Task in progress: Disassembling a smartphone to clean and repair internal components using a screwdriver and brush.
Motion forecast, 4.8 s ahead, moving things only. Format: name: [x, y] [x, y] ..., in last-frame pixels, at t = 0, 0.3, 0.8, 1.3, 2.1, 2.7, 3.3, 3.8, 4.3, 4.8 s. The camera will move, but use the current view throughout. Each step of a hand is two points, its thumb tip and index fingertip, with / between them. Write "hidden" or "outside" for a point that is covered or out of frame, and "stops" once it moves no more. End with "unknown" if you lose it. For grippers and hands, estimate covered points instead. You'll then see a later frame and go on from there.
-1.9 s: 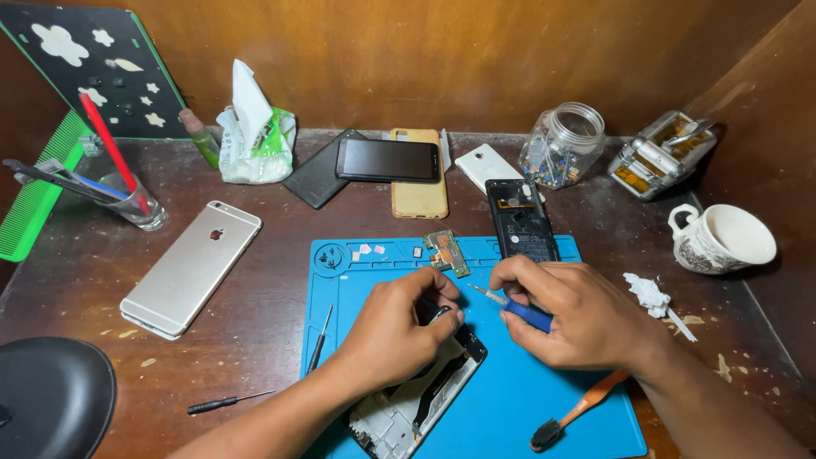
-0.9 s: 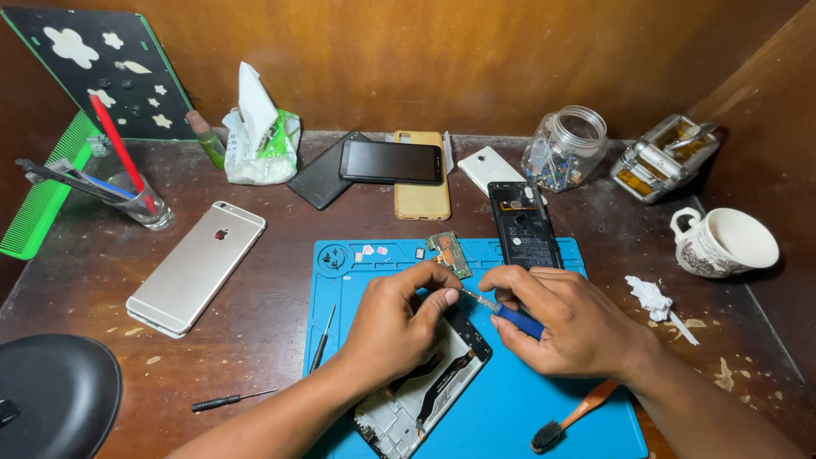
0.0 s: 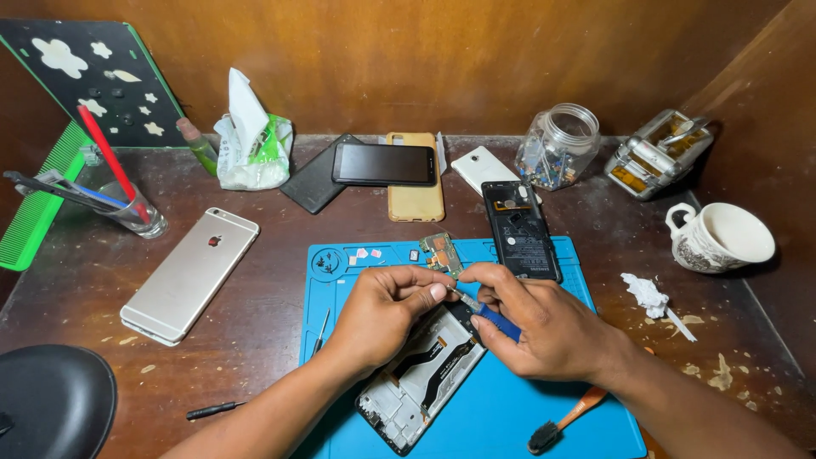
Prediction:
blue-handled precision tool: [488, 315] [489, 316] [490, 318] [490, 319] [501, 298] [515, 277] [495, 305] [490, 309] [489, 306] [476, 306]
left hand: [444, 290]/[454, 285] [443, 285]/[452, 287] [443, 283]/[446, 287] [444, 284]/[447, 291] [442, 279]/[445, 280] [454, 322]/[450, 299] [451, 307]/[430, 305] [449, 305]/[429, 306] [451, 308]/[430, 308] [454, 313]/[434, 312]
right hand: [476, 326]/[465, 274] [476, 331]/[462, 275] [476, 333]/[461, 274] [475, 333]/[458, 272] [481, 299]/[476, 287] [508, 287]/[513, 267] [485, 319]/[483, 289] [480, 324]/[474, 294] [478, 321]/[476, 292] [476, 327]/[481, 300]

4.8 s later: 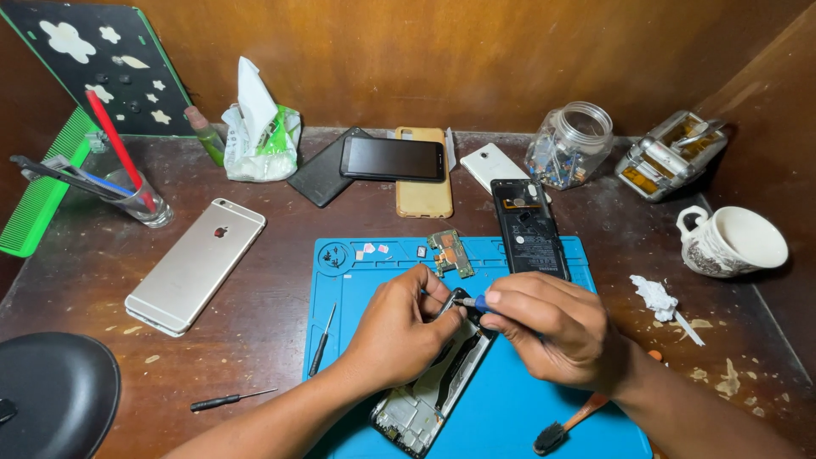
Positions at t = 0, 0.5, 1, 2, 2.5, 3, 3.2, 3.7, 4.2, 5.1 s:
right hand: [487, 324]/[493, 298] [489, 332]/[498, 292] [487, 328]/[492, 295] [478, 333]/[516, 315] [494, 329]/[496, 294] [484, 327]/[500, 306] [483, 330]/[518, 304] [485, 334]/[500, 302] [480, 334]/[524, 318] [501, 332]/[491, 308]

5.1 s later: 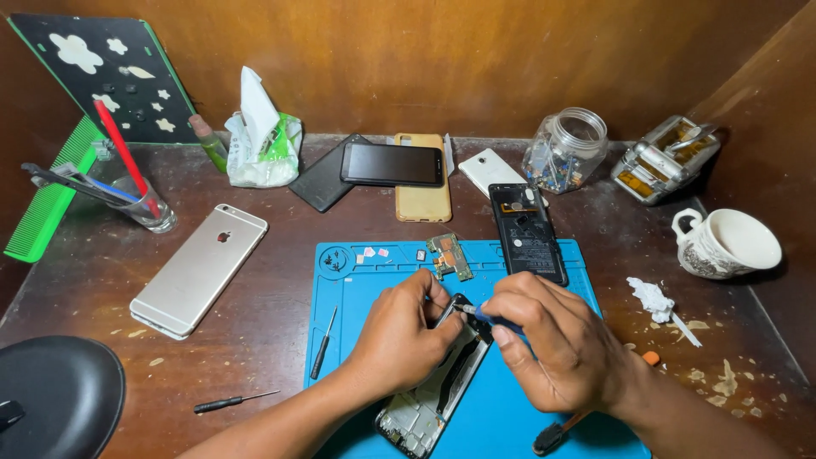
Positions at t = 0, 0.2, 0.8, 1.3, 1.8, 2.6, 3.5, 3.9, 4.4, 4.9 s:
opened smartphone frame with ribbon cables: [436, 377] [435, 377] [436, 378] [436, 379] [438, 381] [438, 383] [438, 383] [439, 383] [449, 338] [447, 252]
blue-handled precision tool: [492, 317] [493, 316] [499, 315] [498, 315] [499, 319] [496, 318] [499, 318] [501, 320] [584, 253] [554, 271]
left hand: [459, 316]/[439, 313] [461, 317]/[441, 315] [461, 316]/[441, 314] [461, 318]/[442, 314] [463, 320]/[443, 317] [461, 321]/[443, 319] [459, 322]/[441, 319] [460, 322]/[439, 320] [437, 271]/[437, 243] [382, 244]/[382, 232]
right hand: [499, 333]/[488, 310] [483, 334]/[498, 306] [480, 336]/[515, 313] [486, 334]/[504, 309] [494, 338]/[492, 299] [495, 335]/[502, 312] [494, 330]/[509, 310] [493, 327]/[507, 312] [589, 249]/[585, 244] [505, 278]/[488, 265]

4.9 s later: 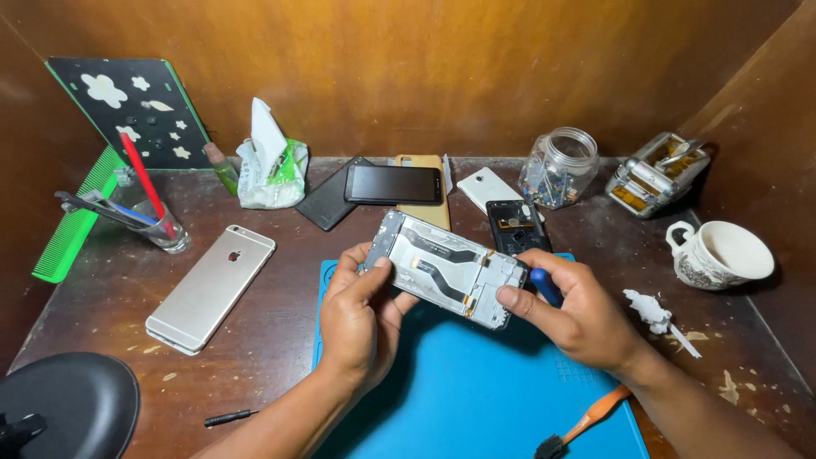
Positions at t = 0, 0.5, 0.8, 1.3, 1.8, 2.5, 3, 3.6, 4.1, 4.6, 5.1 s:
opened smartphone frame with ribbon cables: [445, 268] [499, 365] [464, 353] [443, 315] [439, 310] [436, 313] [426, 306] [443, 323] [458, 337] [462, 333] [455, 332]
blue-handled precision tool: [544, 284] [555, 274] [535, 265] [522, 356] [536, 361] [544, 362] stops
orange toothbrush: [597, 411] [597, 411] [597, 411] [597, 411] [597, 411] [615, 362] [477, 327] [538, 265] [504, 289] [511, 292] [495, 296]
left hand: [383, 262]/[383, 250] [482, 340]/[491, 327] [475, 336]/[481, 315] [451, 296]/[458, 274] [446, 291]/[454, 265] [454, 296]/[450, 267] [425, 270]/[438, 250] [449, 291]/[462, 272] [473, 344]/[493, 288] [465, 324]/[485, 287] [363, 256]/[479, 245]
right hand: [500, 292]/[484, 280] [511, 285]/[525, 303] [535, 267]/[516, 269] [522, 379]/[523, 361] [557, 368]/[548, 360] [639, 362]/[611, 354] [501, 325]/[504, 323] [553, 274]/[551, 264] [514, 290]/[512, 289] [518, 299]/[537, 296] [513, 300]/[531, 297]

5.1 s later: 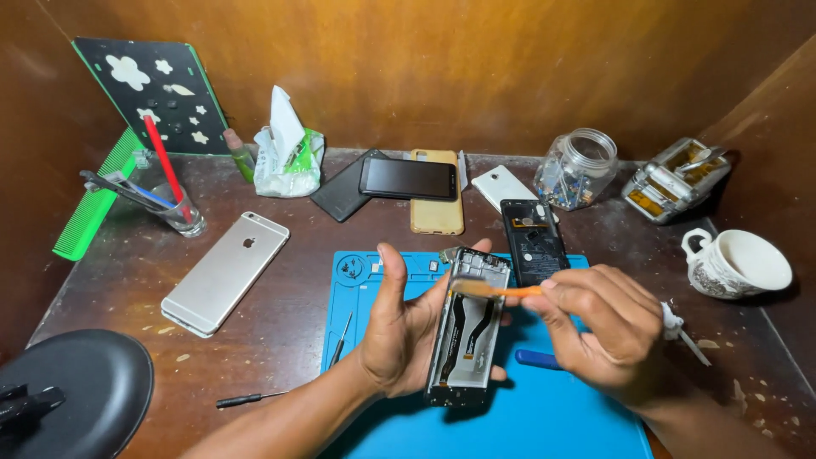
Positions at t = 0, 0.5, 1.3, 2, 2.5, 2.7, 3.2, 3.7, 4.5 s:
opened smartphone frame with ribbon cables: [468, 328] [468, 331] [466, 326] [466, 334] [468, 335] [469, 333] [468, 334] [470, 334] [456, 316]
orange toothbrush: [520, 292] [517, 305] [550, 250] [534, 272] [530, 288] [557, 253] [529, 290] [557, 262] [546, 280]
left hand: [381, 248]/[494, 243] [389, 261]/[501, 255] [390, 257]/[489, 247] [380, 248]/[504, 254] [411, 265]/[506, 252] [414, 260]/[504, 255] [413, 258]/[502, 250] [423, 262]/[516, 296] [414, 263]/[476, 228]
right hand: [528, 299]/[546, 296] [523, 317]/[529, 314] [556, 256]/[573, 263] [539, 280]/[544, 283] [534, 292]/[549, 298] [563, 256]/[580, 264] [530, 293]/[545, 298] [562, 267]/[580, 272] [549, 284]/[564, 288]

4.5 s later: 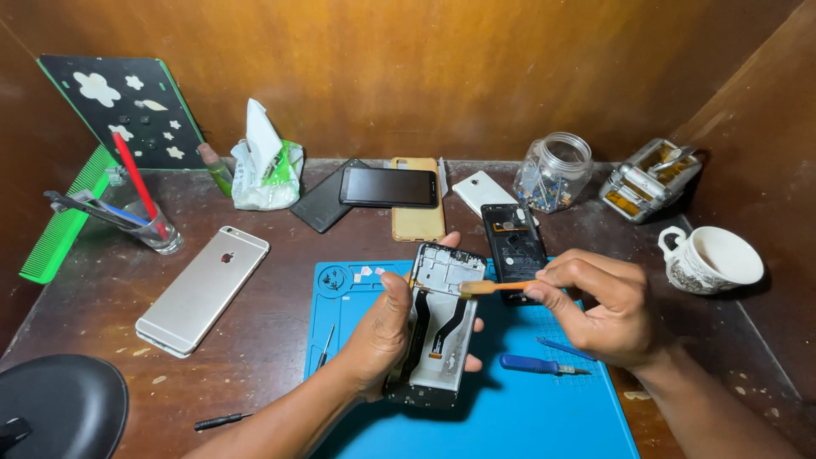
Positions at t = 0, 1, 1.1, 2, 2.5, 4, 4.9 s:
opened smartphone frame with ribbon cables: [436, 325] [438, 327] [440, 327] [451, 353] [433, 329] [410, 295] [419, 303]
orange toothbrush: [524, 286] [534, 286] [548, 255] [514, 279] [531, 275] [511, 419] [525, 410]
crumpled white tissue: [648, 317] [648, 317] [648, 317] [648, 317] [648, 317] [648, 317] [623, 287]
small white strip: [676, 347] [676, 347] [676, 347] [676, 347] [676, 347] [676, 347] [603, 279]
left hand: [390, 274]/[455, 235] [464, 340]/[460, 241] [464, 338]/[458, 244] [475, 361]/[483, 292] [391, 248]/[462, 252] [327, 233]/[436, 234] [338, 236]/[452, 244]
right hand: [529, 288]/[543, 292] [539, 288]/[552, 289] [553, 259]/[566, 263] [516, 284]/[530, 287] [537, 283]/[557, 284] [513, 440]/[515, 415] [647, 295]/[601, 267]

